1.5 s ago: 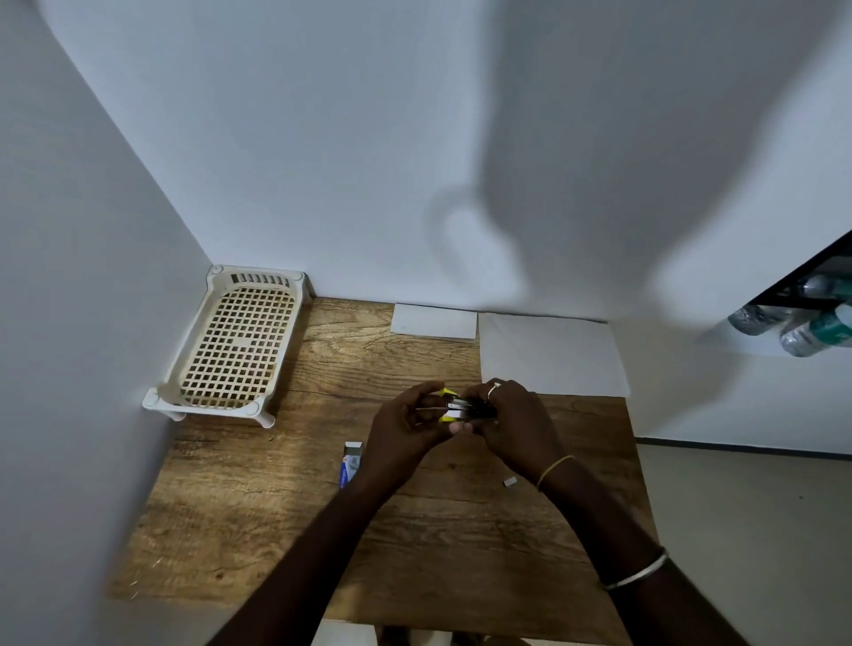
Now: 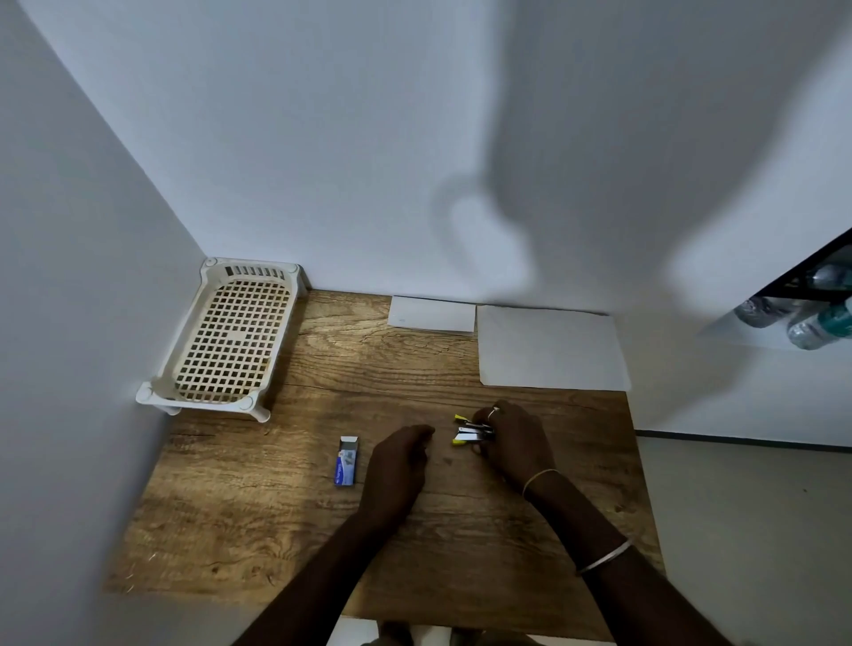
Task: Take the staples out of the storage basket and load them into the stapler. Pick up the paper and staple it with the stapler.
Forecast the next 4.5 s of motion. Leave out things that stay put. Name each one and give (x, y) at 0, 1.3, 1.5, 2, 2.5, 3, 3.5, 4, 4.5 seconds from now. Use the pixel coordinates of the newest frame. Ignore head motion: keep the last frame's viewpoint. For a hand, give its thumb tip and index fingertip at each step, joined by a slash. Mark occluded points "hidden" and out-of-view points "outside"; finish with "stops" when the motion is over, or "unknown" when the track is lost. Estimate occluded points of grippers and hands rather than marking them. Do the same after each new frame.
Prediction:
small folded white paper: (431, 314) (431, 314) (431, 314) (431, 314) (429, 308) (426, 327) (417, 388) (417, 395) (421, 394)
left hand: (424, 451)/(430, 426) (423, 441)/(433, 418) (421, 441)/(430, 418) (415, 418)/(413, 394) (415, 353)/(410, 319) (410, 368)/(405, 335) (399, 432)/(395, 398) (369, 406)/(369, 387) (386, 402)/(376, 385)
right hand: (472, 446)/(472, 418) (477, 455)/(470, 419) (460, 452)/(468, 413) (438, 410)/(449, 387) (425, 349)/(437, 316) (423, 358)/(430, 335) (414, 427)/(422, 399) (459, 389)/(475, 387) (456, 391)/(464, 390)

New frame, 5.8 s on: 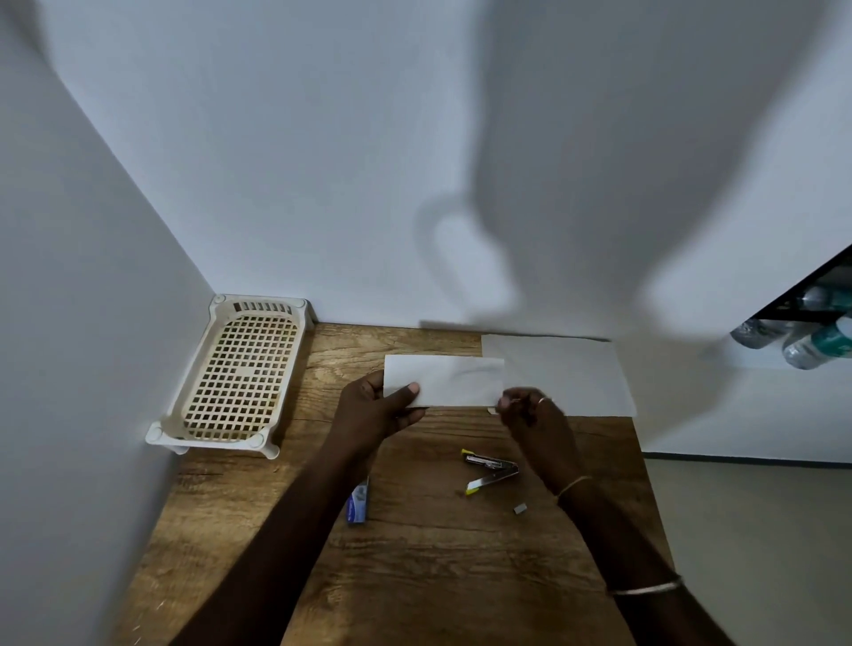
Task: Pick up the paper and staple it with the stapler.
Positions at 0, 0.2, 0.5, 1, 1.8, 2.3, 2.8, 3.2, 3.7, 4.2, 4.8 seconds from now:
yellow and silver stapler: (490, 470) (481, 472) (475, 474) (449, 451) (441, 424) (444, 428) (444, 430) (443, 427) (448, 425) (451, 440) (459, 456)
small folded white paper: (443, 381) (446, 378) (451, 377) (459, 367) (469, 370) (459, 358) (465, 357) (473, 376) (480, 380) (480, 381) (486, 398)
left hand: (417, 388)/(415, 373) (413, 385)/(413, 374) (408, 379)/(415, 376) (408, 373)/(417, 372) (416, 379)/(426, 376) (407, 370)/(414, 363) (410, 368)/(419, 363) (420, 378)/(436, 374) (426, 384)/(443, 377) (456, 393)/(454, 383) (459, 410)/(453, 385)
right hand: (499, 403)/(502, 398) (477, 488)/(485, 447) (478, 493)/(472, 451) (441, 446)/(437, 433) (441, 411)/(428, 413) (443, 417)/(436, 407) (445, 421)/(437, 412) (442, 415)/(433, 405) (445, 412)/(438, 406) (447, 413)/(444, 409) (452, 430)/(450, 428)

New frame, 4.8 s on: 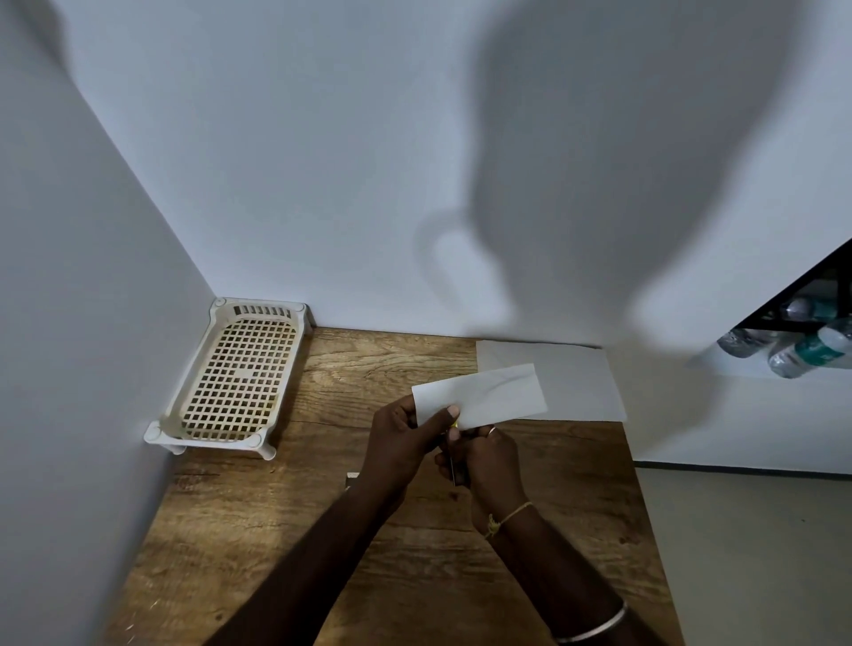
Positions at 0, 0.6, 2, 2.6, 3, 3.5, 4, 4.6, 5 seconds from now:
yellow and silver stapler: (453, 453) (446, 438) (460, 482) (461, 484) (461, 482) stops
small folded white paper: (479, 397) (471, 392) (466, 405) (463, 404) (462, 401) (457, 399) (444, 392) (436, 414) (429, 421)
left hand: (454, 409)/(448, 386) (438, 399)/(443, 392) (436, 408)/(435, 403) (432, 406)/(431, 399) (431, 402)/(430, 395) (425, 401)/(426, 393) (413, 392)/(412, 385) (397, 412)/(390, 408) (392, 419)/(381, 406)
right hand: (447, 430)/(444, 428) (442, 425)/(436, 421) (468, 491)/(466, 475) (472, 494)/(465, 473) (470, 499)/(465, 463) (473, 491)/(471, 454) (488, 384)/(488, 385) (465, 417)/(480, 414) (457, 424)/(475, 421)

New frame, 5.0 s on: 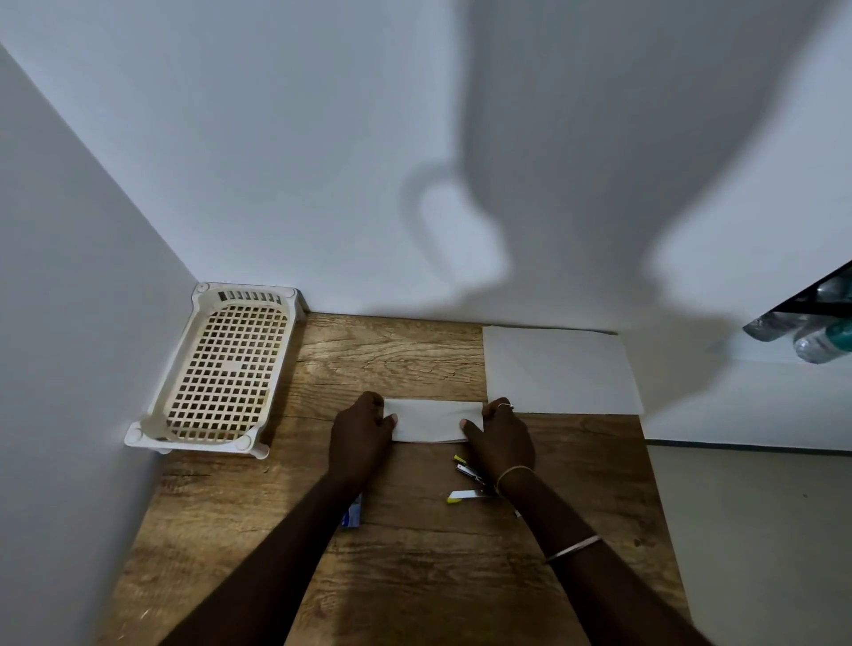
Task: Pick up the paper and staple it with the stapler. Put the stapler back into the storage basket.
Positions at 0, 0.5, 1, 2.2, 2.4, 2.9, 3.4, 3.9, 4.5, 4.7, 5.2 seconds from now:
small folded white paper: (433, 420) (435, 422) (433, 418) (436, 336) stops
left hand: (393, 416)/(381, 401) (401, 418)/(390, 396) (418, 449)/(410, 413) (423, 362)/(415, 329) (416, 376)/(418, 342) (416, 467)/(427, 430) (409, 517)/(422, 474) (374, 530)/(360, 491) (375, 539)/(351, 480) (374, 537)/(351, 479) (379, 528)/(351, 474)
right hand: (463, 420)/(482, 417) (470, 414)/(482, 408) (442, 443)/(453, 421) (446, 352)/(452, 339) (456, 363)/(459, 346) (491, 468)/(489, 465) (504, 517)/(501, 494) (530, 570)/(520, 529) (520, 519)/(511, 508) (532, 543)/(518, 513) (511, 510)/(508, 495)

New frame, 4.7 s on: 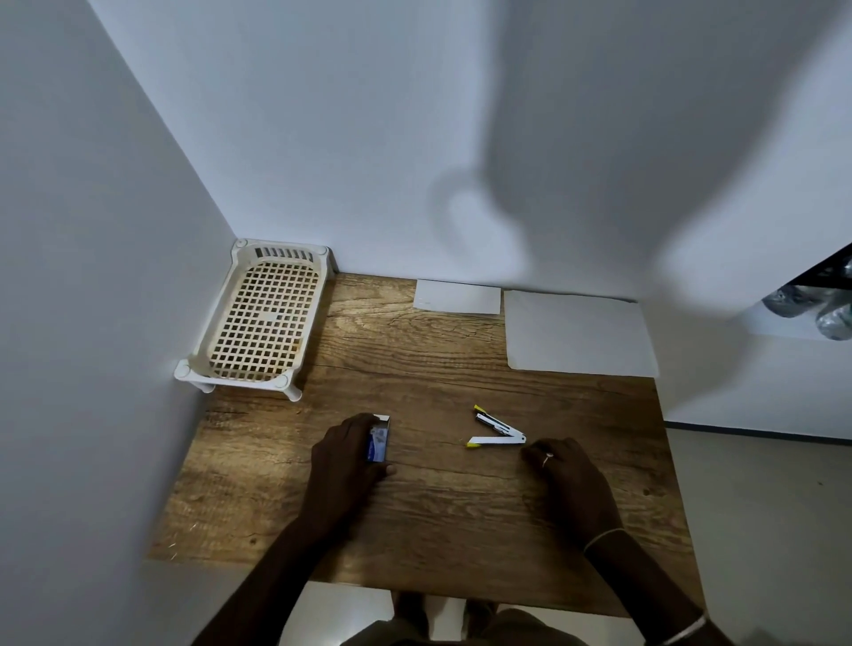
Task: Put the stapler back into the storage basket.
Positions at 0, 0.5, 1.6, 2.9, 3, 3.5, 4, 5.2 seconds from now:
small blue staple box: (378, 441) (381, 436) (385, 443) (387, 440) (388, 439) (390, 435) (391, 437) (425, 424)
left hand: (398, 471)/(378, 420) (403, 464)/(378, 416) (404, 449)/(374, 408) (401, 436)/(378, 414) (403, 440)/(378, 413) (407, 452)/(392, 412) (407, 453)/(393, 420) (438, 424)/(419, 391)
right hand: (546, 486)/(533, 458) (527, 454)/(524, 442) (388, 426)/(387, 417) (394, 416)/(388, 399) (396, 417)/(385, 399) (413, 419)/(402, 397) (408, 420)/(399, 403) (432, 442)/(425, 402)

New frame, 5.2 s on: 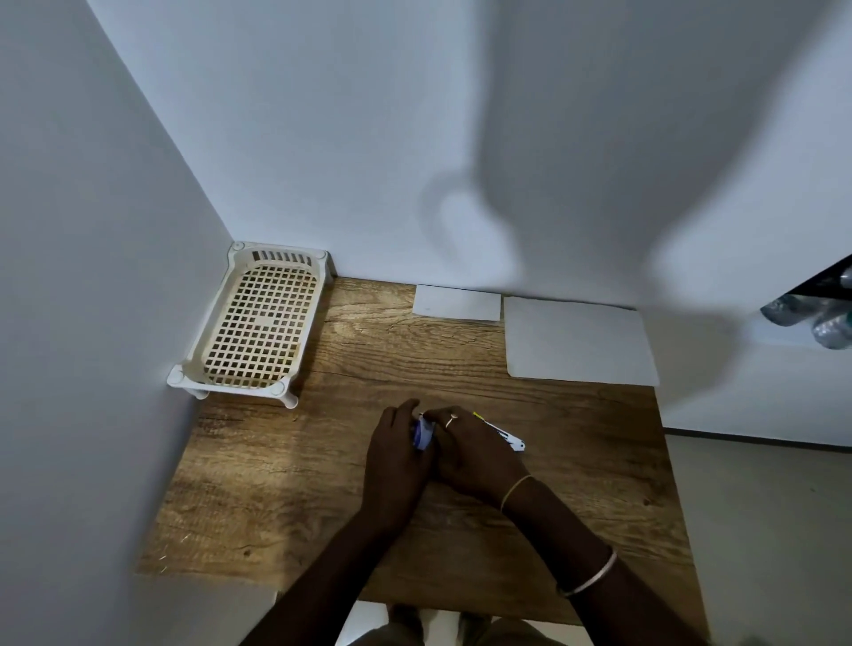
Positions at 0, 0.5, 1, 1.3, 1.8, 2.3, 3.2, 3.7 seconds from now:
yellow and silver stapler: (503, 436) (497, 438) (471, 441) (441, 418) (319, 337) (254, 275) (269, 264) (269, 264)
small blue staple box: (423, 433) (490, 433) (484, 434) (453, 410) (328, 328) (266, 266) (261, 315) (261, 321)
left hand: (436, 434)/(418, 400) (492, 449)/(486, 412) (460, 450)/(473, 401) (430, 428)/(439, 381) (313, 356)/(321, 305) (241, 307)/(248, 277) (233, 329)/(240, 314) (245, 355)/(239, 315)
right hand: (430, 452)/(424, 411) (488, 437)/(488, 416) (483, 449)/(479, 408) (453, 426)/(448, 388) (327, 343)/(321, 316) (272, 286)/(269, 263) (278, 308)/(261, 305) (275, 310)/(256, 309)

